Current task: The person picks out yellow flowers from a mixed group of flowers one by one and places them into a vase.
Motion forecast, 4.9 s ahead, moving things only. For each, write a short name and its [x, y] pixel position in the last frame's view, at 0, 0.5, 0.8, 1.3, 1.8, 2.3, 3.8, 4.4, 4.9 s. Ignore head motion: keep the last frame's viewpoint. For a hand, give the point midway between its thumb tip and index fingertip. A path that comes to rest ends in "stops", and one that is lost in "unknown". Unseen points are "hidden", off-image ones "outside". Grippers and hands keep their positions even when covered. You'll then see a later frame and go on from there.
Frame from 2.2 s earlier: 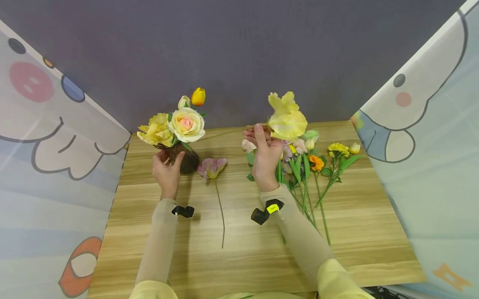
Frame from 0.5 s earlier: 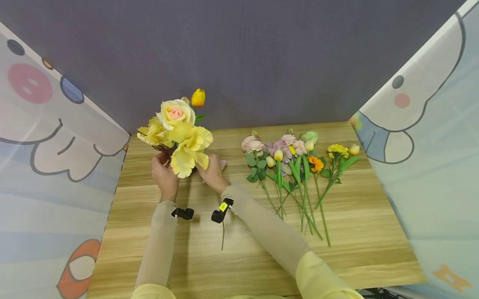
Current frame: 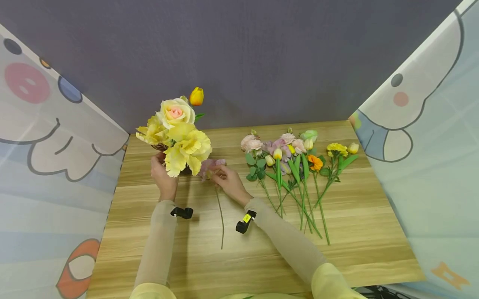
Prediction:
dark brown vase: hidden hidden hidden hidden [169, 158] [169, 157] [180, 164] stops
ruffled yellow flower: [188, 150] [188, 150] [188, 150] [188, 150] [188, 150] [194, 144] [196, 115] stops
pale yellow tulip: [278, 154] [278, 154] [278, 154] [279, 154] [281, 155] [282, 156] [314, 106] [266, 87] [187, 84]
right hand: [208, 174] [242, 177] [257, 176] [276, 176] [284, 177] [288, 177] [280, 122] [234, 107] [181, 112]

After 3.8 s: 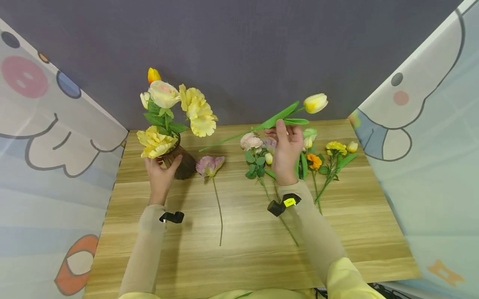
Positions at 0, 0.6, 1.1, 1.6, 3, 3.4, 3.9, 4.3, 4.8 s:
pale yellow tulip: [315, 104] [268, 84] [188, 80] [168, 130] stops
cream tulip: [308, 143] [308, 143] [308, 143] [308, 143] [308, 143] [308, 143] [308, 145] [308, 143] [309, 133]
right hand: [281, 119] [235, 103] [182, 108] [174, 144] [307, 183] [308, 183] [307, 182] [308, 179] [308, 171]

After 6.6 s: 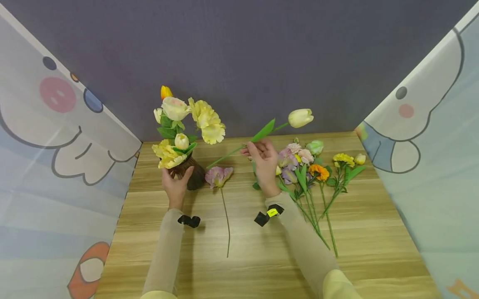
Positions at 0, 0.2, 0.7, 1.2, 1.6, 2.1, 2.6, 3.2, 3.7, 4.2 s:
cream tulip: [300, 118] [299, 115] [291, 112] [261, 111] [251, 98] [211, 112] [228, 97] [208, 132] stops
right hand: [249, 142] [245, 139] [234, 132] [217, 134] [213, 129] [196, 136] [200, 130] [191, 166] [224, 186] [263, 183]

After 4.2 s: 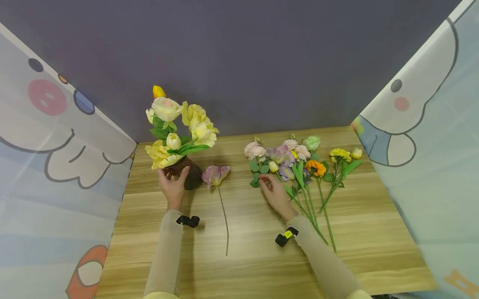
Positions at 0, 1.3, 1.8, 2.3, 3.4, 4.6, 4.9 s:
bright yellow tulip: [294, 154] [294, 154] [294, 153] [301, 141] [311, 135] [257, 135] [215, 145]
right hand: [260, 181] [305, 185] [306, 184] [311, 177] [264, 154] [212, 151] [190, 158]

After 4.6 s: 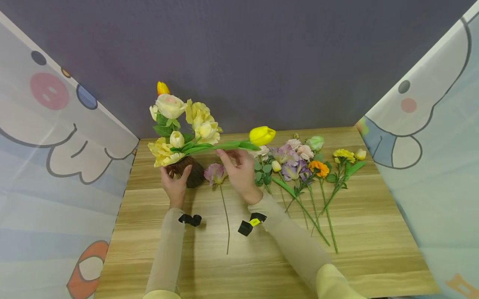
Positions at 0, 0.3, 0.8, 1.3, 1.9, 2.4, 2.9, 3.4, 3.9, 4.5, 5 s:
bright yellow tulip: [262, 135] [219, 144] [184, 145] stops
pale yellow tulip: [276, 166] [276, 166] [276, 166] [276, 166] [276, 166] [276, 166] [277, 166] [276, 168] [275, 169] [275, 161] [270, 152]
right hand: [216, 151] [194, 157] [202, 176] [238, 182] [265, 189] [281, 189] [286, 190] [288, 189] [288, 189] [286, 184] [275, 179]

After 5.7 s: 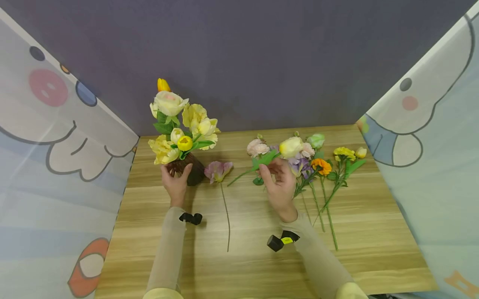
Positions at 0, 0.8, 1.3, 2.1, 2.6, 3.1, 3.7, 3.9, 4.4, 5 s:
ruffled yellow flower: [196, 116] [196, 116] [196, 116] [196, 116] [196, 116] [185, 113] [183, 113] [181, 113] [175, 112] [175, 112]
pale yellow tulip: [177, 135] [177, 135] [177, 135] [177, 135] [177, 135] [178, 128] [177, 128] stops
cream tulip: [206, 126] [206, 126] [206, 126] [206, 126] [206, 126] [203, 114] [202, 111] [200, 109] [196, 103] [195, 102]
bright yellow tulip: [185, 143] [185, 143] [185, 143] [185, 143] [185, 143] [189, 133] [190, 131] [191, 130] [191, 124] [191, 123]
pale yellow tulip: [290, 147] [276, 139] [237, 137] [180, 157] [188, 152] [205, 132] [208, 129] [209, 125] [213, 113] [213, 111]
right hand: [265, 165] [237, 147] [202, 150] [186, 171] [237, 187] [298, 184] [328, 190] [327, 190] [317, 186] [314, 180]

